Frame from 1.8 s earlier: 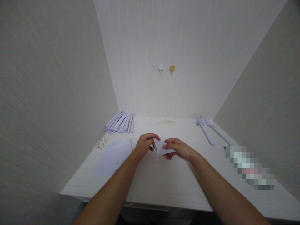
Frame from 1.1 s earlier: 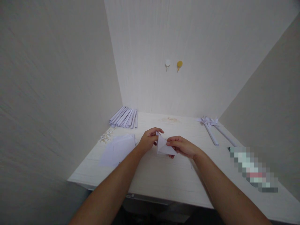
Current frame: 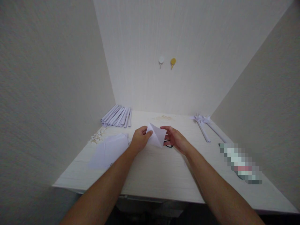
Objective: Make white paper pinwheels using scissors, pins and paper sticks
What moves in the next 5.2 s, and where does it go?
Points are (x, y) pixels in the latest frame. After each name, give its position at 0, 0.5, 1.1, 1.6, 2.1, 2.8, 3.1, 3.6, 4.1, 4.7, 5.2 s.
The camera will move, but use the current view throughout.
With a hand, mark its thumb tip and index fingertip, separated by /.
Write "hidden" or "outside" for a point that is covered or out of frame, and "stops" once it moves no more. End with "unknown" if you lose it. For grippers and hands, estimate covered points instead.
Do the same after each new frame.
left hand: (154, 132)/(153, 133) (158, 137)/(158, 133) (155, 134)/(157, 133) (154, 132)/(153, 130) (152, 133)/(154, 132) (154, 132)/(154, 126) (159, 136)/(155, 137) (157, 133)/(153, 133) (154, 131)/(152, 127) (157, 136)/(156, 130) (156, 136)/(155, 129)
right hand: (164, 129)/(159, 129) (159, 137)/(159, 135) (159, 136)/(161, 130) (163, 133)/(161, 131) (165, 130)/(157, 135) (159, 137)/(160, 136) (162, 129)/(162, 132) (162, 131)/(164, 133) (160, 132)/(162, 135) stops

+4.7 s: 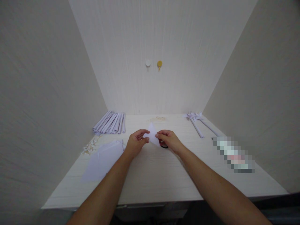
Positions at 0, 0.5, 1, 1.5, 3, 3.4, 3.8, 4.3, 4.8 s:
creased white paper square: (152, 136) (152, 136) (153, 134) (153, 139) (149, 141) (149, 137) (150, 138) (150, 134) (136, 130)
left hand: (151, 139)/(150, 133) (150, 139)/(149, 132) (148, 136)/(146, 130) (146, 136)/(144, 132) (149, 136)/(146, 137) (147, 135)/(146, 135) (150, 136)/(148, 134) (150, 137)/(147, 137) (135, 131)/(131, 133)
right hand: (154, 136)/(156, 137) (154, 136)/(156, 137) (155, 134)/(158, 137) (155, 137)/(155, 136) (152, 141)/(151, 136) (152, 141)/(151, 136) (155, 134)/(158, 136) (156, 131)/(157, 133) (158, 143)/(159, 139)

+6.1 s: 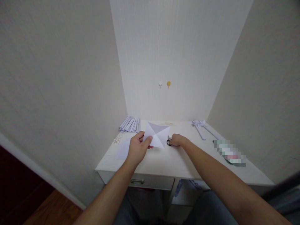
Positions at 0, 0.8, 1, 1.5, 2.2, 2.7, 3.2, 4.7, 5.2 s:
creased white paper square: (156, 134) (157, 127) (158, 127) (161, 133) (163, 128) (165, 128) (163, 129) (156, 121) (155, 121)
black-handled scissors: (169, 141) (183, 135) (184, 134) (187, 123) (191, 118) (191, 116) (190, 117) (177, 151) (172, 155)
left hand: (154, 137)/(152, 137) (154, 129)/(151, 129) (154, 129)/(151, 129) (158, 134)/(156, 133) (158, 133)/(156, 132) (160, 133)/(159, 134) (161, 136)/(159, 134) (158, 131)/(156, 133) (159, 130)/(156, 133)
right hand: (169, 143)/(171, 141) (174, 139)/(180, 146) (172, 139)/(174, 143) (172, 130)/(173, 128) (174, 125)/(174, 125) (176, 125)/(176, 126) (175, 125)/(175, 125) (168, 160)/(175, 163) (164, 166)/(173, 168)

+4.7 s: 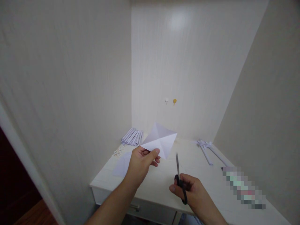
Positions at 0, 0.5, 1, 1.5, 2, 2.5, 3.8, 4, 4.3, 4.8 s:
black-handled scissors: (179, 177) (174, 182) (173, 182) stops
left hand: (161, 150)/(158, 152) (162, 150)/(158, 152) (163, 152)/(159, 153) (164, 152)/(160, 154) (163, 153)/(160, 155) (163, 152)/(160, 153) (162, 153)/(160, 158) stops
right hand: (168, 186)/(176, 190) (163, 193)/(174, 197) (161, 192)/(173, 197) (160, 189)/(174, 195) (161, 189)/(173, 193) (160, 190)/(172, 194) (161, 188)/(173, 194) (161, 187)/(172, 194) (161, 186)/(175, 195) (161, 187)/(177, 195)

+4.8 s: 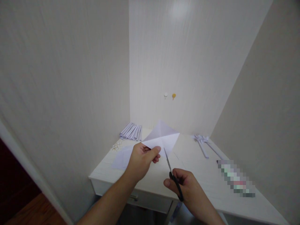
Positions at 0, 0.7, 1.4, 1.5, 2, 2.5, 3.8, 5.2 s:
creased white paper square: (161, 137) (164, 141) (163, 140) (163, 141) (165, 144) (167, 143) (176, 151) (163, 141)
black-handled scissors: (172, 173) (171, 172) (171, 170) (171, 171) (173, 171) (175, 171) (202, 156) (177, 183)
left hand: (162, 147)/(160, 151) (164, 151)/(162, 156) (163, 151)/(162, 156) (164, 151)/(162, 156) (167, 153)/(165, 159) (169, 154)/(166, 158) (170, 155)/(167, 153) (163, 153)/(162, 156)
right hand: (160, 179)/(175, 186) (160, 179)/(175, 186) (160, 179)/(175, 186) (160, 178)/(176, 185) (162, 178)/(178, 186) (163, 178)/(179, 186) (182, 156)/(184, 161) (165, 193)/(175, 198)

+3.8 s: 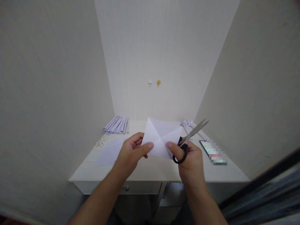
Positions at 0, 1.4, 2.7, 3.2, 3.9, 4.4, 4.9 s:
creased white paper square: (161, 138) (147, 129) (151, 132) stops
black-handled scissors: (187, 139) (164, 169) (162, 170) (161, 169) (161, 170) (162, 169) (163, 167)
left hand: (155, 144)/(153, 142) (147, 142)/(147, 146) (150, 146)/(149, 148) (151, 146)/(150, 149) (151, 146)/(149, 148) (154, 146)/(152, 160) (154, 145)/(153, 159)
right hand: (167, 142)/(170, 146) (153, 181)/(163, 183) (150, 182)/(162, 183) (150, 183)/(161, 182) (149, 183)/(162, 183) (149, 181)/(165, 182) (149, 177)/(167, 181)

